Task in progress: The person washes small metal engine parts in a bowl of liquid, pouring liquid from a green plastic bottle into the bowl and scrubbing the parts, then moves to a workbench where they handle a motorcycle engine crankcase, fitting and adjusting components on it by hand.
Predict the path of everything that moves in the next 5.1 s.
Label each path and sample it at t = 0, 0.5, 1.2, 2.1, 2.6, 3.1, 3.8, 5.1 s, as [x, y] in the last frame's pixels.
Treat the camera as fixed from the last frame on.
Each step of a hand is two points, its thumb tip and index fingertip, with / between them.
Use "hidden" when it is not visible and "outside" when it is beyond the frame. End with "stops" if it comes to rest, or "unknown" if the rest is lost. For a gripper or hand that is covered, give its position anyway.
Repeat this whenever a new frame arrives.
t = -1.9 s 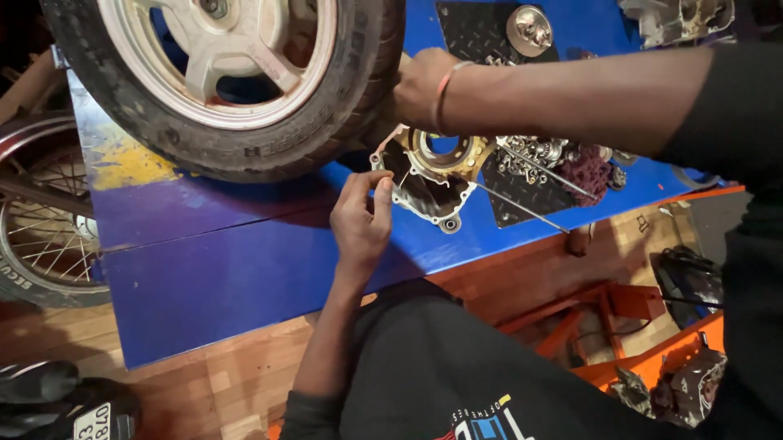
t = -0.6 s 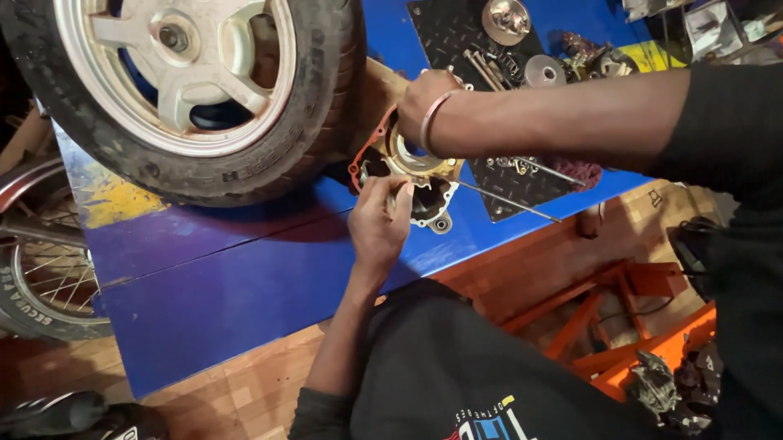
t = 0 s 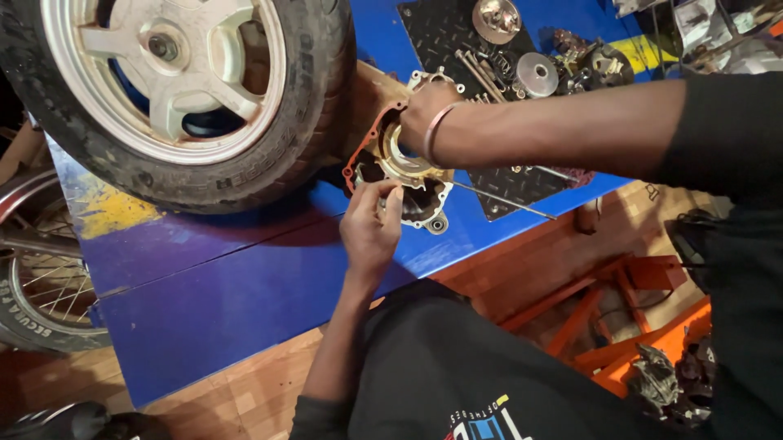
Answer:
small metal scraper blade: hidden hidden [555, 137] [473, 156] [474, 145] [477, 148] [474, 152] [463, 130]
left hand: [399, 189]/[394, 184] [411, 186]/[408, 181] [431, 187]/[440, 179] [364, 240]/[357, 229] [370, 233]/[365, 226] [388, 231]/[383, 221] [398, 235]/[393, 227] [403, 233]/[401, 226]
right hand: [426, 137]/[426, 133] [460, 134]/[457, 130] [561, 149]/[564, 139] [481, 160]/[485, 151] [484, 153]/[487, 146] [482, 158]/[487, 149] [480, 157]/[485, 151] [481, 150]/[465, 134]

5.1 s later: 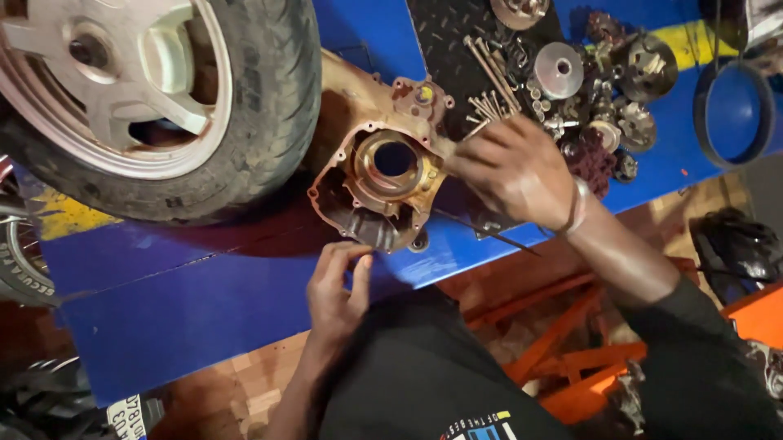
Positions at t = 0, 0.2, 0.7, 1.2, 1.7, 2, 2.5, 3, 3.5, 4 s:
small metal scraper blade: [443, 149] [437, 137] [442, 144] [445, 147] [442, 145] [441, 148] [434, 144] [441, 146] [460, 176] hidden
left hand: [367, 258]/[366, 250] [366, 262]/[365, 254] [368, 252]/[365, 242] [363, 244]/[359, 235] [382, 228]/[377, 216] [383, 220]/[374, 201] [387, 212]/[375, 193] [391, 212]/[379, 191] [389, 224]/[377, 202] [349, 248]/[332, 231]
right hand: [462, 173]/[444, 155] [454, 143]/[436, 138] [471, 135]/[446, 144] [470, 138]/[450, 144] [460, 153]/[450, 144] [456, 140]/[447, 137] [455, 140]/[446, 142] [471, 150]/[448, 140] [485, 177]/[465, 175] [373, 77]/[365, 69]

